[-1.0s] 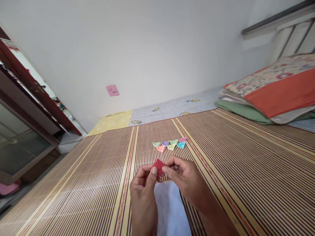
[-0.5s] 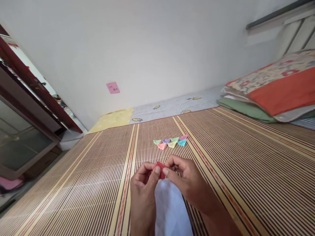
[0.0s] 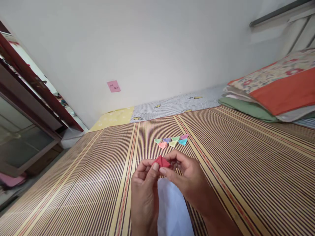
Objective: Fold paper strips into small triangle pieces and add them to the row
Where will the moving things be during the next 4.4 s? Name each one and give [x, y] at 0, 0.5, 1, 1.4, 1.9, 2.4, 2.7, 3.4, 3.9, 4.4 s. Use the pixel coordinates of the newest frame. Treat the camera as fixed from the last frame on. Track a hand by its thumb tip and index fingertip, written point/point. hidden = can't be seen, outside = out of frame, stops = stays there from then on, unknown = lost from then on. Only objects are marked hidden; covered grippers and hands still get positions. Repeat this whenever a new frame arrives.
red folded paper piece: [161, 163] [168, 158] [156, 162] [156, 163] [158, 158] [158, 158] [157, 159] [158, 161] [156, 162] [162, 159]
left hand: [159, 163]/[157, 164] [160, 162]/[156, 153] [156, 165]/[153, 162] [155, 167]/[152, 164] [156, 164]/[155, 162] [157, 163]/[155, 163] [157, 163]/[154, 163] [160, 161]/[159, 164] [156, 162]/[155, 172] [161, 162]/[161, 165]
right hand: [162, 167]/[162, 166] [172, 159]/[168, 163] [165, 165]/[158, 165] [163, 166]/[158, 167] [165, 162]/[163, 163] [163, 160]/[162, 164] [162, 159]/[162, 162] [162, 161]/[165, 162] [161, 160]/[161, 169] [166, 159]/[167, 167]

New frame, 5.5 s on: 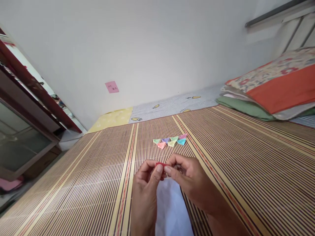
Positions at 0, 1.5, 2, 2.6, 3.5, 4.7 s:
left hand: [162, 164]/[162, 169] [158, 163]/[155, 167] [159, 163]/[157, 164] [163, 166]/[160, 170] [162, 168]/[163, 173] [165, 167]/[168, 169]
right hand: [163, 166]/[165, 176] [159, 173]/[163, 179] [159, 171]/[164, 176] [166, 161]/[166, 172] [169, 165]/[165, 171] [175, 155]/[174, 163]

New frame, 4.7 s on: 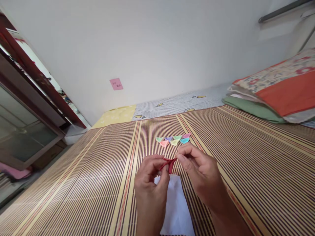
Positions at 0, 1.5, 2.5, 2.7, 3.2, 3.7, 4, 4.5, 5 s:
red folded paper piece: [169, 164] [169, 160] [177, 161] [177, 172] [175, 168] [169, 168] [169, 167] [169, 166] [168, 164]
left hand: [168, 165]/[171, 167] [168, 164]/[172, 162] [171, 165]/[177, 157] [172, 172]/[180, 156] [171, 171]/[176, 171] [170, 166]/[173, 169] [169, 167]/[172, 173] [166, 165]/[171, 169] [163, 164]/[170, 165]
right hand: [178, 154]/[178, 161] [175, 158]/[171, 155] [179, 155]/[176, 160] [177, 165]/[172, 170] [177, 163]/[175, 163] [175, 162]/[172, 171] [172, 163]/[168, 168] [179, 157]/[177, 164] [177, 160]/[172, 162]

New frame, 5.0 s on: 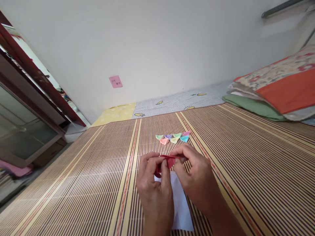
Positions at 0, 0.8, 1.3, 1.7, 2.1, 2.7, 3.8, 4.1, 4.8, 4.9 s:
red folded paper piece: [168, 161] [172, 159] [167, 159] [167, 158] [172, 157] [172, 157] [168, 168] [170, 168] [173, 165] [173, 165]
left hand: [163, 161]/[170, 162] [171, 163]/[179, 163] [165, 162]/[171, 160] [167, 162]/[174, 160] [170, 163]/[179, 160] [166, 155]/[167, 147] [167, 159]/[168, 156] [169, 161]/[172, 158] [185, 177]/[176, 150] [184, 178]/[176, 151]
right hand: [177, 157]/[171, 159] [178, 152]/[176, 159] [174, 157]/[169, 160] [176, 155]/[170, 159] [180, 152]/[174, 155] [181, 151]/[174, 155] [172, 159]/[167, 161] [176, 159]/[170, 163] [179, 158]/[178, 160] [179, 157]/[179, 160]

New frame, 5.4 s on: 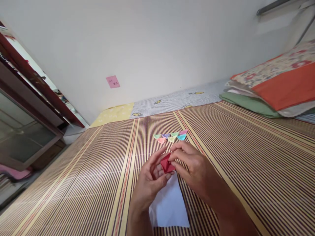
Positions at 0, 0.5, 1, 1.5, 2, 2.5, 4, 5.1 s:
red folded paper piece: [167, 164] [165, 163] [167, 162] [165, 159] [159, 159] [161, 161] [163, 163] [190, 134]
left hand: [173, 174]/[167, 147] [170, 171]/[166, 145] [168, 167]/[170, 149] [171, 160]/[171, 149] [161, 155]/[160, 157] [164, 161]/[165, 155] [155, 150]/[166, 152] [138, 156]/[140, 152]
right hand: [175, 158]/[170, 165] [173, 157]/[172, 167] [175, 157]/[173, 165] [175, 156]/[175, 162] [174, 155]/[165, 155] [170, 156]/[165, 161] [169, 159]/[166, 166] [188, 131]/[188, 127]

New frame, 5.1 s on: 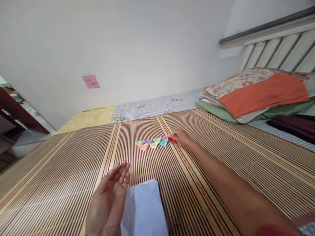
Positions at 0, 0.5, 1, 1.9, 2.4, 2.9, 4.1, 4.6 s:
red folded paper piece: [172, 140] [172, 141] [172, 141] [130, 146] [132, 148] stops
left hand: [114, 170]/[117, 165] [116, 170]/[119, 165] [116, 170]/[120, 166] [107, 173]/[110, 167] [108, 173]/[110, 168] [107, 173]/[109, 168] outside unknown
right hand: [170, 137]/[170, 133] [171, 137]/[171, 133] [170, 138]/[170, 135] [130, 145]/[130, 141] unknown

